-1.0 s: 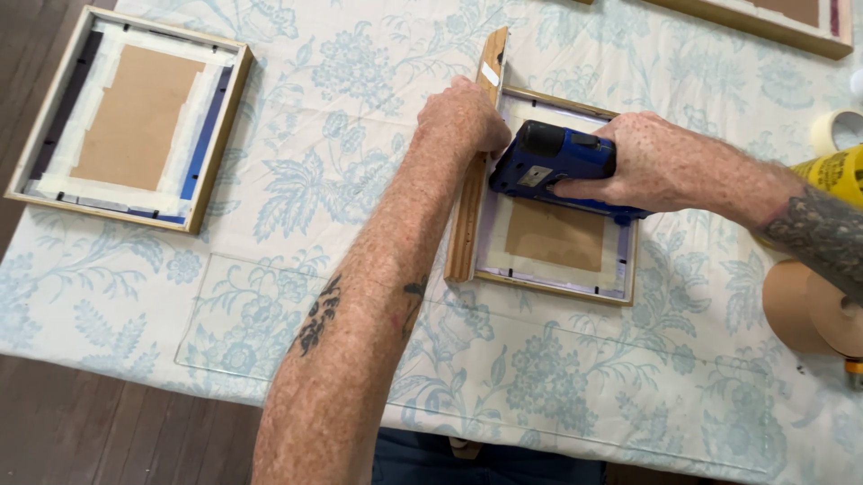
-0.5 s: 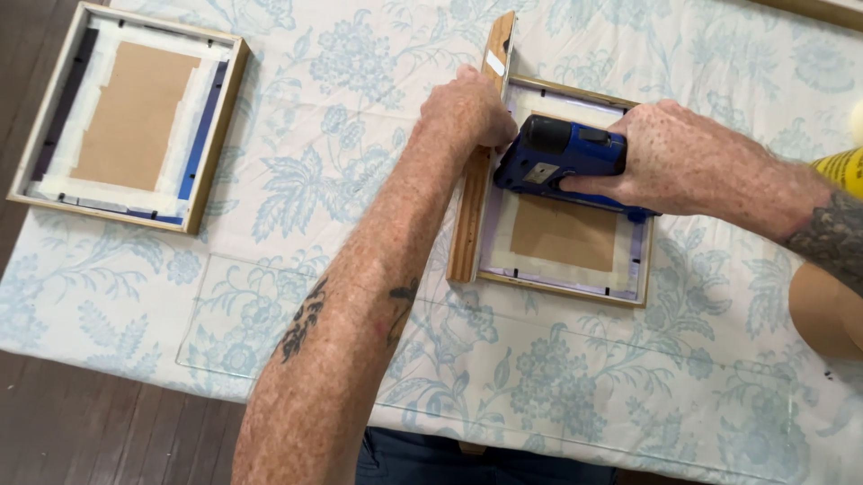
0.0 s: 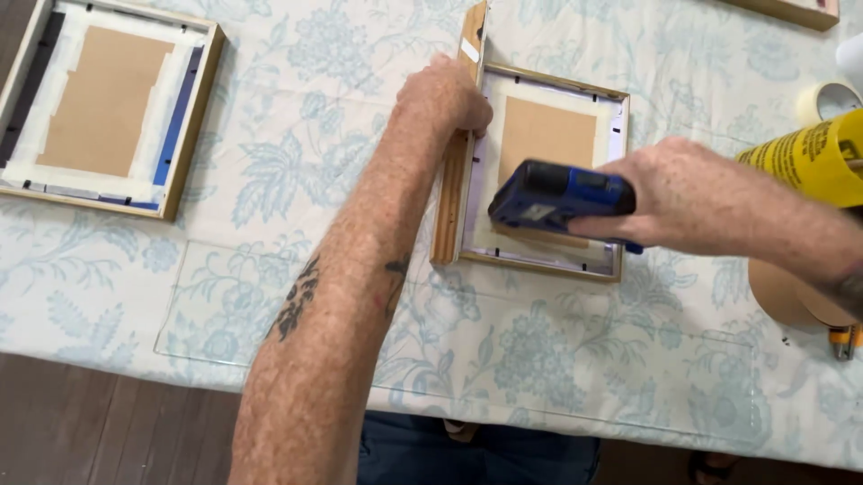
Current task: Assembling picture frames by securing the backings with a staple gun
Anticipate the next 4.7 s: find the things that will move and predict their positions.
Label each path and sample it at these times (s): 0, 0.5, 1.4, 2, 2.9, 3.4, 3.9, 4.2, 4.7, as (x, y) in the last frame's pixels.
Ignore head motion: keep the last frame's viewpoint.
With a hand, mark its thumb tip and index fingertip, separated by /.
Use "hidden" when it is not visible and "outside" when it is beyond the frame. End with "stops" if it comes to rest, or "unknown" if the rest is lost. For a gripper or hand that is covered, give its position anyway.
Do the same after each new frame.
blue staple gun: (564, 202) (543, 221) (537, 223) (535, 217) (732, 243) (730, 238) (804, 246) stops
wooden moulding offcut: (460, 139) (465, 135) (466, 138) (466, 146) (467, 125) (467, 123) (471, 125) (467, 125) (459, 133)
left hand: (482, 132)/(441, 82) (481, 128)/(446, 80) (479, 127)/(446, 82) (479, 127)/(449, 81) (491, 284)/(470, 230) (499, 270)/(476, 233) (534, 231)/(488, 158) (539, 193)/(480, 170) (526, 142)/(492, 102)
right hand: (591, 234)/(594, 212) (556, 247)/(590, 238) (551, 245)/(585, 237) (540, 241)/(569, 243) (724, 243)/(757, 241) (717, 247)/(760, 214) (782, 280)/(852, 202) (764, 334)/(800, 266) (713, 359)/(721, 309)

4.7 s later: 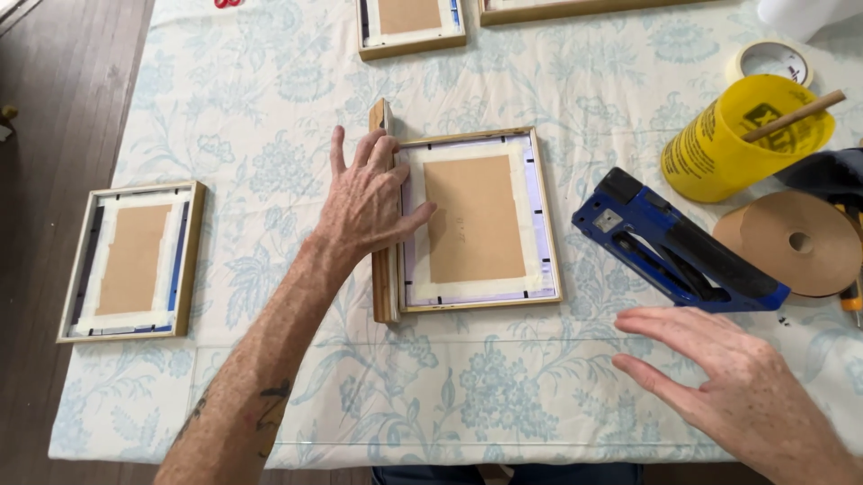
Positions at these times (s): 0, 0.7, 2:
wooden moulding offcut: (384, 212) (312, 206) (258, 310)
small gold picture frame with lilac backing: (475, 220) (475, 220) (308, 166)
left hand: (432, 207)/(396, 183) (307, 185)/(302, 153) (161, 234)/(176, 200)
right hand: (620, 373)/(616, 322) (524, 269)/(511, 251) outside/(413, 126)

